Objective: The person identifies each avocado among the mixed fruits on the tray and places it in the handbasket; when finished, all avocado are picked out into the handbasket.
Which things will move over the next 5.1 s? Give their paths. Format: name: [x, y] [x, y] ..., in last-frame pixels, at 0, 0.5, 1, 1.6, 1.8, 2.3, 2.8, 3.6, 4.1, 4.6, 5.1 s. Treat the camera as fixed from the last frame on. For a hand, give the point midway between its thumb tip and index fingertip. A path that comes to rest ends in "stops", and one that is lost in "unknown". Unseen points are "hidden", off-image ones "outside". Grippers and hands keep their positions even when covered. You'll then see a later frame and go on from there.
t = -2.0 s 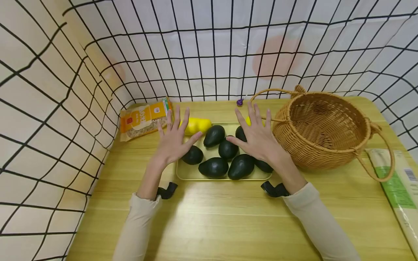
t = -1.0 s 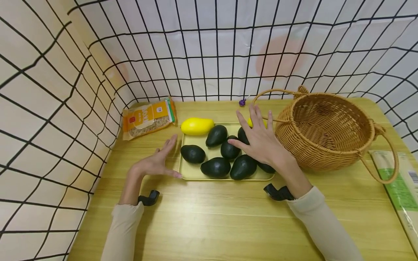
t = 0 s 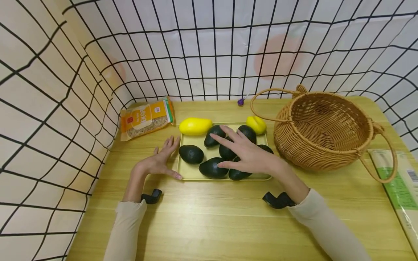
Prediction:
dark green avocado: [191, 154] [191, 154] [191, 154] [191, 154] [192, 154] [196, 143] [254, 112] [316, 120] [312, 124] hidden hidden
right hand: [217, 149] [193, 155] [189, 155] [188, 156] [188, 156] [193, 144] [254, 113] [314, 115] [309, 118] [311, 113] [281, 121]

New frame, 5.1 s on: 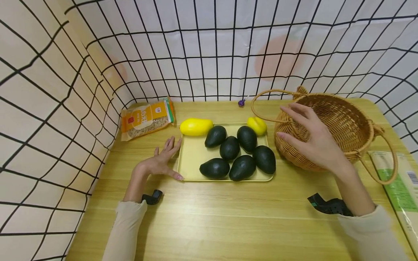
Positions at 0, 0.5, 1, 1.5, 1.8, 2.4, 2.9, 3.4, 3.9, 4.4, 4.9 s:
dark green avocado: [215, 168] [215, 168] [215, 168] [215, 168] [215, 168] [215, 169] [214, 169] [214, 159] [240, 137] [308, 110] [322, 121]
right hand: [281, 122] [230, 150] [212, 169] [211, 173] [211, 174] [211, 173] [211, 174] [212, 164] [242, 140] [309, 112] [321, 117]

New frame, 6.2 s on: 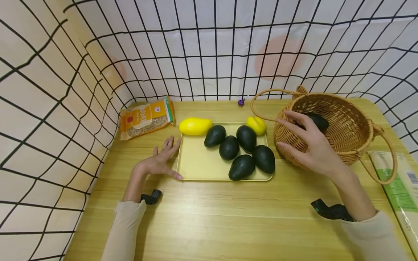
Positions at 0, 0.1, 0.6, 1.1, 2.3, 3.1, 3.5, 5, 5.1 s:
dark green avocado: [242, 167] [242, 167] [242, 167] [242, 167] [240, 168] [262, 141] [295, 122] [337, 118] [337, 118]
right hand: [279, 134] [270, 141] [244, 168] [240, 174] [238, 175] [260, 148] [296, 128] [334, 116] [334, 116]

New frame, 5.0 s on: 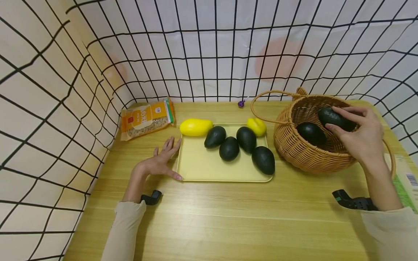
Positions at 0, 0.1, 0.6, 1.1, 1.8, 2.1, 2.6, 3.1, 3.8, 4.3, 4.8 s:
dark green avocado: [336, 119] [336, 120] [326, 136] stops
dark green avocado: [229, 149] [229, 149] [229, 149] [229, 149] [229, 149] [229, 149] [229, 150] [228, 150] [227, 152] [227, 151] [243, 141]
right hand: [333, 117] [333, 117] [331, 116] [313, 115] [237, 141] [227, 151] [230, 156] [227, 157] [225, 159] [225, 156] [242, 144]

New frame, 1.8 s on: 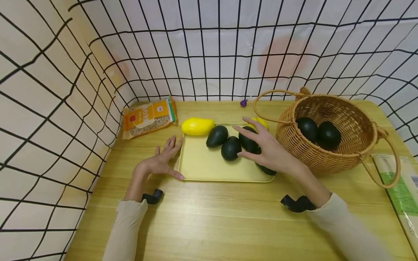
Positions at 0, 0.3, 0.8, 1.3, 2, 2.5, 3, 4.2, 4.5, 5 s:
dark green avocado: [231, 149] [231, 149] [231, 149] [230, 149] [229, 151] [229, 151] [245, 141] [331, 111] [332, 114] [319, 120]
right hand: [239, 141] [229, 151] [232, 155] [229, 157] [227, 159] [227, 156] [244, 144] [329, 109] [333, 108] [319, 109]

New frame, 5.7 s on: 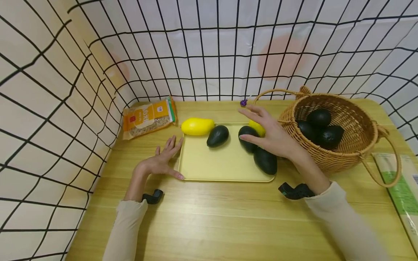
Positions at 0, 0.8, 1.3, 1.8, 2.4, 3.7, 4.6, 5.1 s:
dark green avocado: [218, 136] [217, 137] [218, 138] [217, 138] [216, 138] [313, 113] [333, 130] [340, 148]
right hand: [242, 124] [215, 141] [215, 143] [215, 143] [212, 143] [309, 115] [331, 130] [328, 131]

